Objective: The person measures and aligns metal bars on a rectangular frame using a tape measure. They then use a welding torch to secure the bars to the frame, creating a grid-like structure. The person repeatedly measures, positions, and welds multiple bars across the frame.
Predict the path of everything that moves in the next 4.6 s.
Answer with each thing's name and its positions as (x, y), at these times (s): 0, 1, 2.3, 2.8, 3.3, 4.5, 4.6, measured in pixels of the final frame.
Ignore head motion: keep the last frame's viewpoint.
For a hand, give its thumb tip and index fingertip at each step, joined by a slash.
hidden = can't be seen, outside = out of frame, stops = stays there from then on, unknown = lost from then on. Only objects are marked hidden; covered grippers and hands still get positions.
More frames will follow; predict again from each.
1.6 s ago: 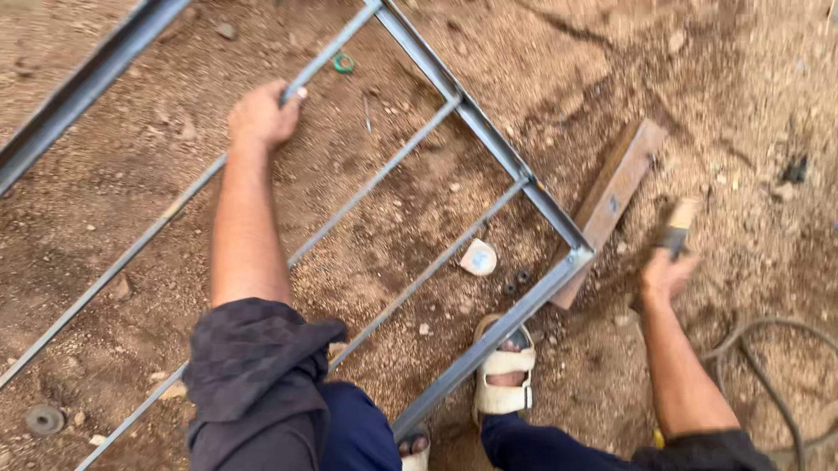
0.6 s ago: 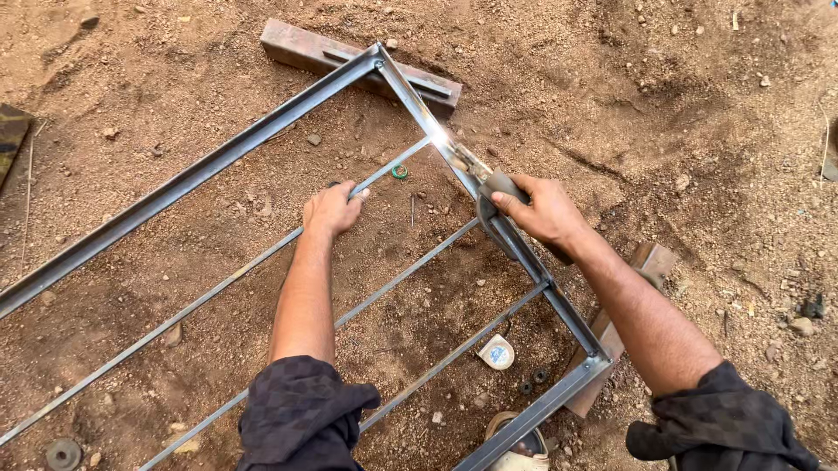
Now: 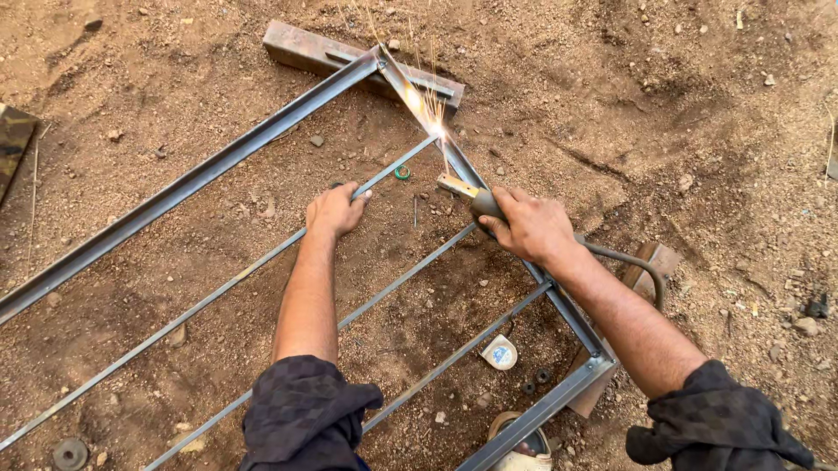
welding electrode holder: (483, 201) (482, 201) (479, 200) (480, 204) (720, 297) hidden hidden
left hand: (368, 194)/(362, 196) (370, 193)/(360, 194) (369, 196)/(359, 191) (370, 196)/(362, 202) (364, 192)/(351, 195) outside outside
right hand: (481, 221)/(496, 194) (480, 223)/(496, 196) (478, 223)/(491, 197) (481, 225)/(492, 199) (719, 322)/(746, 305) (392, 382)/(367, 361) (401, 370)/(379, 353)

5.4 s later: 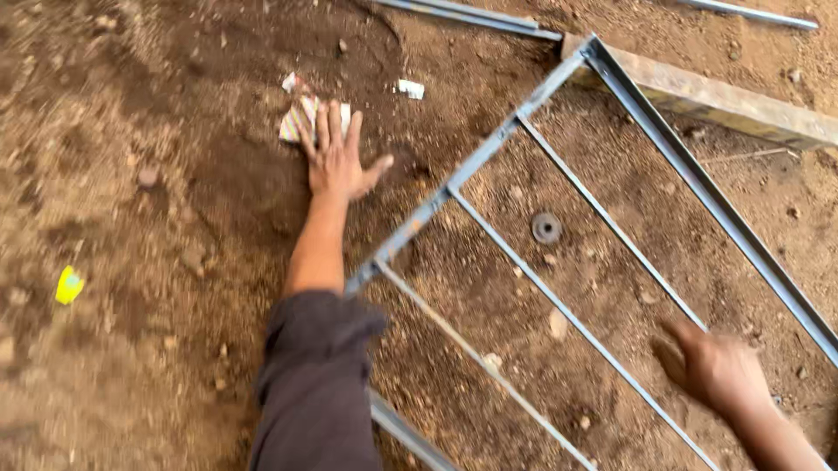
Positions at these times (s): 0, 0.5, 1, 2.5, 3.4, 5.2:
thin steel bar: (465, 18) (465, 18) (326, 8) (572, 341) (568, 369) (505, 424)
thin steel bar: (465, 10) (465, 10) outside (576, 336) (571, 365) (565, 353)
left hand: (392, 158)/(354, 109) (401, 157)/(361, 109) (402, 156)/(361, 111) (522, 314)/(548, 260) (552, 357)/(534, 338) (501, 436)/(497, 419)
right hand: (656, 347)/(664, 324) (479, 28)/outside (488, 19)/(498, 16) outside outside outside

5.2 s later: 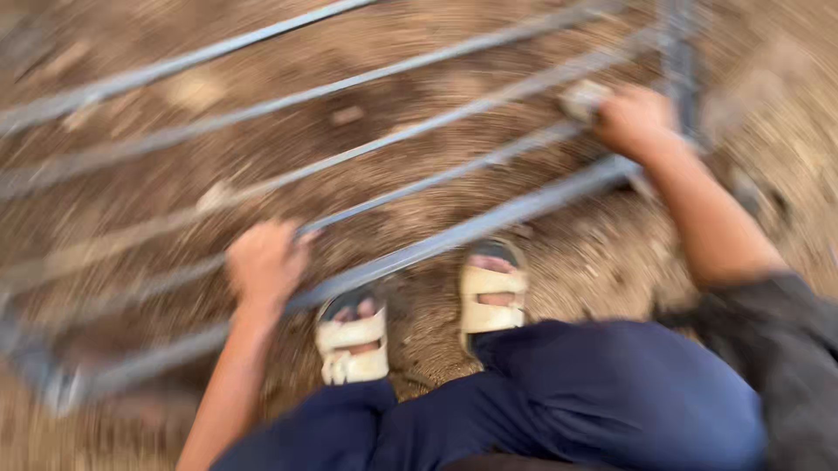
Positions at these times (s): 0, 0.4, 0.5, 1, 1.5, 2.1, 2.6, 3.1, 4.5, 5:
thin steel bar: (367, 205) (369, 211) (358, 209) (395, 211) stops
thin steel bar: (301, 98) (301, 98) (301, 98) (301, 98) (345, 87) (370, 87) (373, 109) stops
left hand: (316, 237)/(297, 232) (339, 238)/(317, 237) (339, 238)/(314, 236) (287, 181)/(264, 164) (259, 125)/(224, 102) (248, 136)/(238, 133) (281, 134)/(242, 99) outside outside outside
right hand: (603, 125)/(614, 120) (576, 108)/(602, 90) (571, 109)/(595, 90) (555, 96)/(580, 86) (537, 48)/(545, 27) (562, 22)/(570, 7) (616, 73)/(634, 83) (585, 102)/(614, 73) outside outside

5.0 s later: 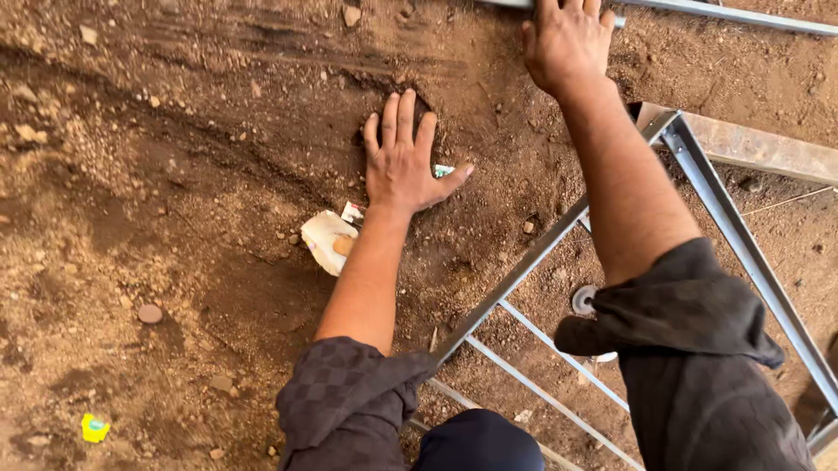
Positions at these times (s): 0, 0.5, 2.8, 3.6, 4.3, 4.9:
thin steel bar: (517, 4) hidden (613, 329) stops
thin steel bar: (727, 14) (727, 14) (727, 14) (727, 14) (546, 75) (699, 367)
left hand: (469, 166)/(425, 119) (460, 148)/(429, 100) unknown
right hand: (533, 22)/outside (692, 248)/(697, 234) (760, 429)/(766, 424) (569, 30)/outside (656, 168)/(661, 147) (754, 443)/(785, 456)

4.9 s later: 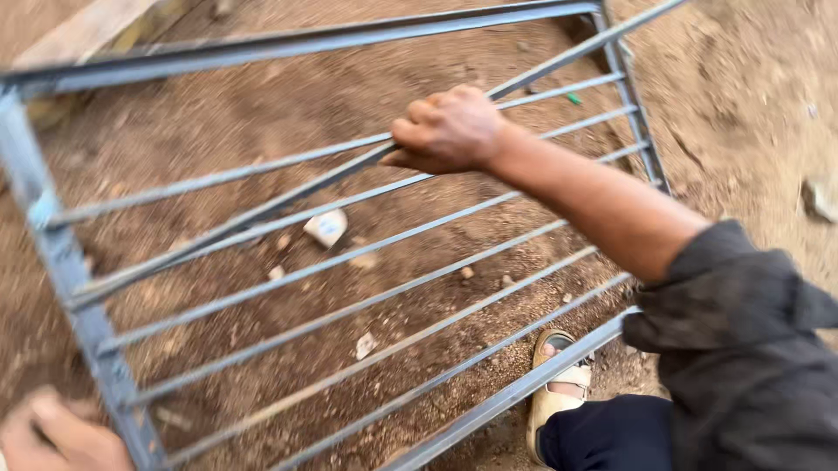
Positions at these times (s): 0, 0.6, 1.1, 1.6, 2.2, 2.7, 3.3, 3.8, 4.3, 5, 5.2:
white and blue tape measure: (326, 228) (326, 228) (326, 228) (326, 228) (326, 228) (314, 226) (301, 225) (362, 209) (787, 285) (699, 296) (714, 329)
thin steel bar: (458, 372) (458, 372) (458, 372) (458, 372) (458, 372) (458, 372) (458, 372) (458, 372) (458, 372) (458, 372) (552, 279)
thin steel bar: (393, 148) (408, 129) (412, 102) (403, 101) (358, 104) (389, 126) stops
left hand: (80, 403)/(55, 419) (286, 174)/(269, 172) (229, 182)/(211, 181) (244, 161)/(236, 159) (290, 130)/(274, 121) (368, 173)/(349, 175) (320, 234)/(265, 232) (364, 210)/(350, 207) (750, 286)/(738, 299) (677, 244)/(667, 247) (642, 259)/(624, 248)
right hand: (385, 164)/(419, 136) (387, 142)/(390, 128) (502, 92)/(488, 83) (496, 85)/(483, 70) (536, 116)/(541, 103) (546, 143)/(555, 129) (705, 282)/(721, 266) (728, 312)/(740, 293) (761, 289)/(778, 265) (684, 304)/(683, 290) (701, 339)/(694, 328)

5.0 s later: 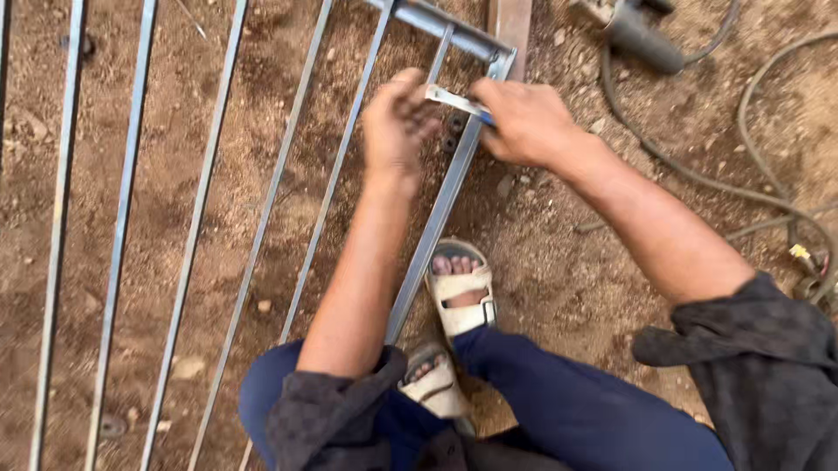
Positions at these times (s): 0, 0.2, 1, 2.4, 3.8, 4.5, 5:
white and blue tape measure: (490, 119) (576, 98) (510, 69) (509, 70) (513, 66) (518, 71) (513, 114)
thin steel bar: (439, 59) (417, 126) (407, 145) stops
left hand: (402, 86)/(414, 78) (395, 129)/(378, 119) (413, 154)/(398, 166) stops
right hand: (493, 129)/(484, 107) (574, 116)/(563, 101) (512, 89)/(515, 77) (511, 93)/(514, 74) (516, 84)/(509, 66) (524, 84)/(515, 68) (499, 96)/(497, 91)

